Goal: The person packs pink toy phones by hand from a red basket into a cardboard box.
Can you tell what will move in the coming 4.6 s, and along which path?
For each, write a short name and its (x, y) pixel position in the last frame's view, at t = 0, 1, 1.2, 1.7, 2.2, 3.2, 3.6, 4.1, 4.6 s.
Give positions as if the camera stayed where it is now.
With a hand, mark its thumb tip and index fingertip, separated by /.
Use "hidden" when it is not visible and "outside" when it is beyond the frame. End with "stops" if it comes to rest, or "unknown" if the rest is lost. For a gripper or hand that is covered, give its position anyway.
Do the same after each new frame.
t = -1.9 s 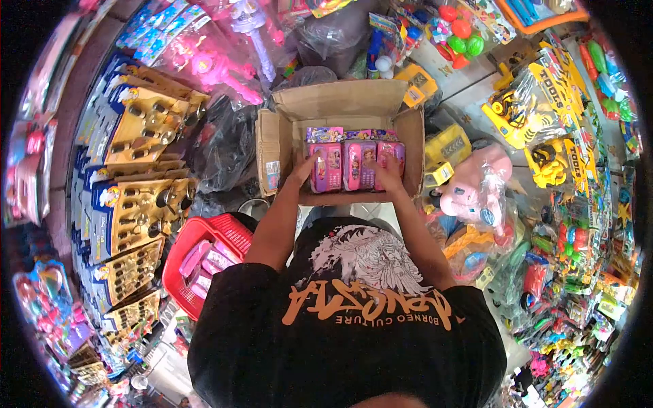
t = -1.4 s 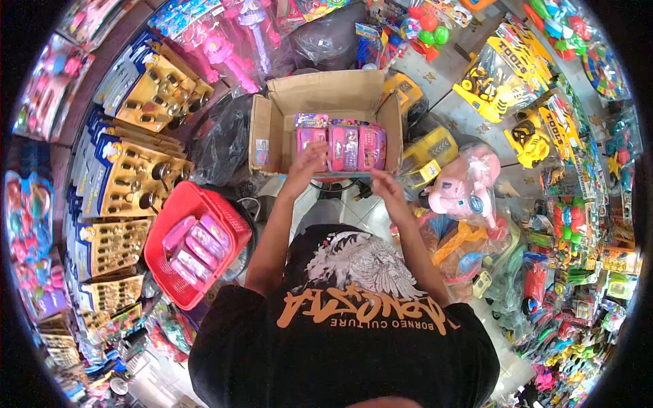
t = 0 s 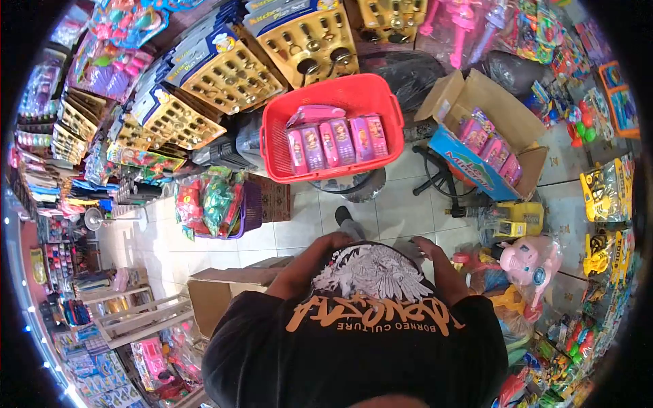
pink toy phone with purple handset: (315, 113) (313, 115) (310, 116) (312, 104) (306, 116) (285, 127) (294, 118) hidden hidden
purple toy phone with pink handset: (337, 142) (337, 142) (337, 142) (337, 142) (337, 142) (333, 130) (303, 110) (299, 121) (322, 141)
left hand: (353, 245)/(353, 245) (292, 124)/(296, 124) (289, 124)/(289, 119) (293, 118)/(287, 109) (300, 109)/(303, 105) (262, 124)/(273, 119) (284, 115)/(291, 109) (284, 119)/(293, 111) (313, 142)/(314, 126)
right hand: (409, 241)/(408, 240) (319, 118)/(326, 102) (318, 123)/(318, 102) (312, 96)/(320, 88) (315, 107)/(310, 105) (325, 134)/(342, 110) (302, 115)/(325, 86) (305, 122)/(323, 97) (331, 139)/(346, 126)

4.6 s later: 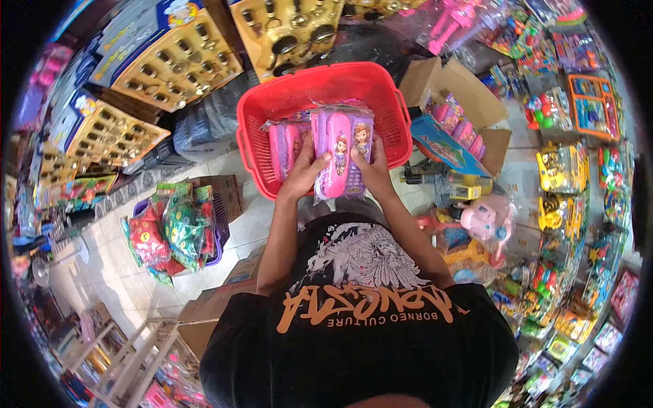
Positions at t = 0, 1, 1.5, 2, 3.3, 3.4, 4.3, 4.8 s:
purple toy phone with pink handset: (342, 152) (478, 190) (491, 184) (499, 147) (486, 151) stops
left hand: (330, 153)/(318, 127) (488, 199)/(477, 170) (499, 187)/(490, 164) (508, 152)/(501, 132) (484, 156)/(482, 135) (488, 155)/(483, 135) (421, 213)/(413, 206) (374, 230)/(363, 225)
right hand: (353, 149)/(363, 130) (494, 196)/(496, 185) (508, 193)/(505, 187) (510, 152)/(510, 150) (491, 153)/(493, 153) (495, 154)/(497, 151) (415, 238)/(407, 237) (408, 248)/(401, 245)

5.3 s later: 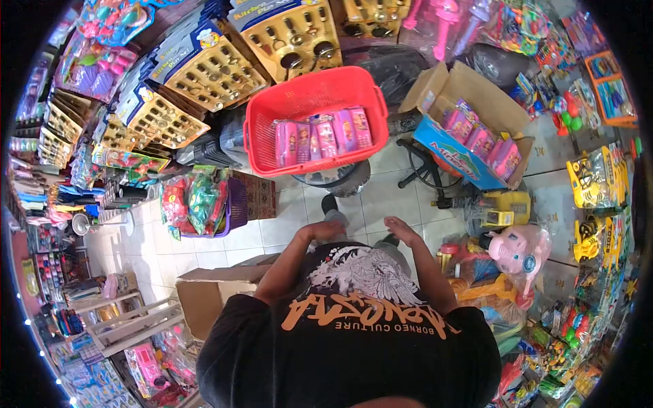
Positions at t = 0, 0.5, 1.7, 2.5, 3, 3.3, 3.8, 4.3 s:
purple toy phone with pink handset: (293, 143) (293, 143) (294, 121) (291, 119) (288, 108) hidden hidden hidden
pink toy phone with purple handset: (352, 130) (352, 130) (352, 130) (348, 127) (302, 116) (301, 121) (335, 122) (436, 158)
left hand: (341, 235)/(343, 232) (279, 125)/(287, 125) (289, 115)/(279, 109) (285, 113)/(275, 110) (296, 113)/(285, 105) (289, 116)/(282, 108) (323, 118)/(317, 97) (428, 149)/(420, 126)
right hand: (385, 222)/(383, 220) (310, 123)/(306, 124) (308, 99)/(312, 95) (339, 127)/(354, 112) (295, 115)/(315, 94) (309, 117)/(324, 99) (346, 119)/(364, 109) (454, 163)/(461, 154)

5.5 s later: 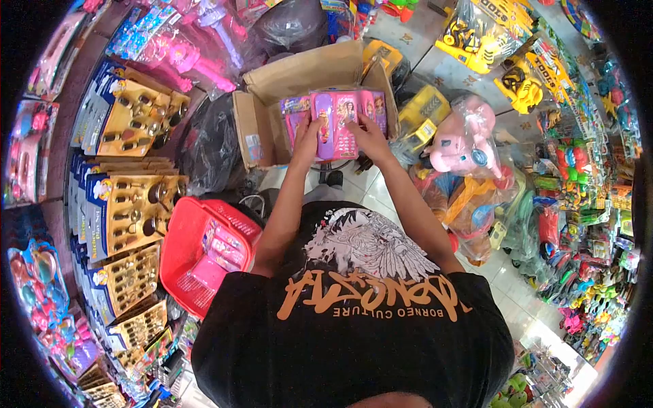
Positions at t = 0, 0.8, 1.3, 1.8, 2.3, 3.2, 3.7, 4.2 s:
left hand: (318, 119)/(315, 110) (329, 123)/(316, 113) (322, 115)/(308, 107) (360, 218)/(350, 207) (338, 280)/(334, 276) (266, 317)/(272, 308) (198, 260)/(199, 253) (227, 248)/(229, 240)
right hand: (347, 121)/(350, 118) (360, 111)/(370, 98) (361, 124)/(373, 103) (380, 226)/(377, 220) (371, 253)/(370, 251) (261, 299)/(266, 296) (205, 237)/(210, 225) (232, 236)/(225, 203)

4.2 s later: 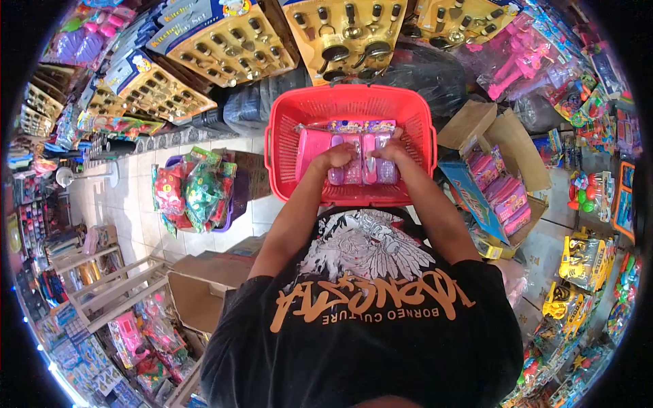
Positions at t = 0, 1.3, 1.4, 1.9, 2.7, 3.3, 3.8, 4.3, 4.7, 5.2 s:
purple toy phone with pink handset: (380, 157) (308, 161) (307, 165) (308, 157) hidden hidden hidden hidden hidden hidden
pink toy phone with purple handset: (345, 160) (349, 150) (349, 150) (367, 145) (291, 159) (256, 191) (255, 198) (337, 214) (439, 222) hidden
pink toy phone with purple handset: (311, 151) hidden hidden hidden hidden (311, 152) (334, 142) (415, 209) (449, 245) (496, 249)
left hand: (356, 155)/(358, 151) (289, 151)/(292, 145) (286, 155)/(293, 148) (286, 146)/(295, 141) (280, 161)/(273, 144) (241, 200)/(242, 185) (237, 201)/(244, 185) (318, 198)/(323, 179) (429, 227)/(428, 208) (488, 243)/(481, 213)
right hand: (369, 154)/(393, 130) (337, 160)/(361, 144) (338, 156)/(363, 151) (382, 130)/(382, 131) (333, 125)/(330, 129) (293, 154)/(312, 147) (359, 127)/(334, 130) (441, 217)/(439, 192) (470, 251)/(463, 227) (501, 255)/(506, 244)

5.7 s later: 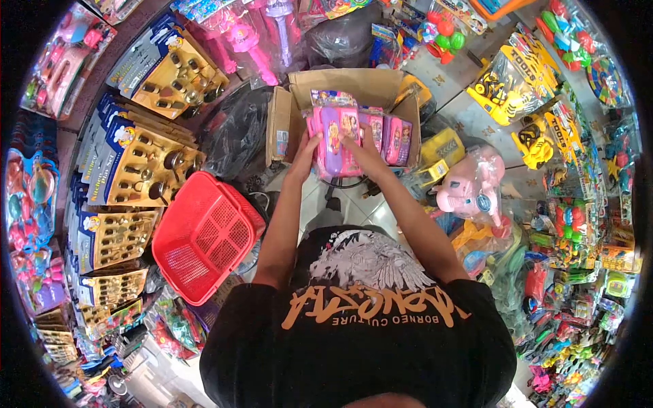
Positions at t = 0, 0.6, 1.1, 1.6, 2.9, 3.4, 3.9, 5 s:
cardboard box with blue side: (344, 122) (344, 122) (344, 122) (344, 122) (344, 122) (344, 122) (358, 122) (340, 121)
left hand: (319, 135)/(317, 125) (310, 123)/(320, 124) (312, 120)/(321, 119) (321, 119)/(314, 114) (327, 134)/(316, 118) (378, 157)/(377, 132) (375, 159)/(374, 130) (339, 136)/(334, 111)
right hand: (341, 136)/(355, 127) (322, 141)/(349, 120) (325, 144)/(351, 120) (329, 141)/(352, 120) (334, 144)/(346, 126) (427, 163)/(420, 168) (434, 158)/(439, 155) (370, 144)/(387, 132)

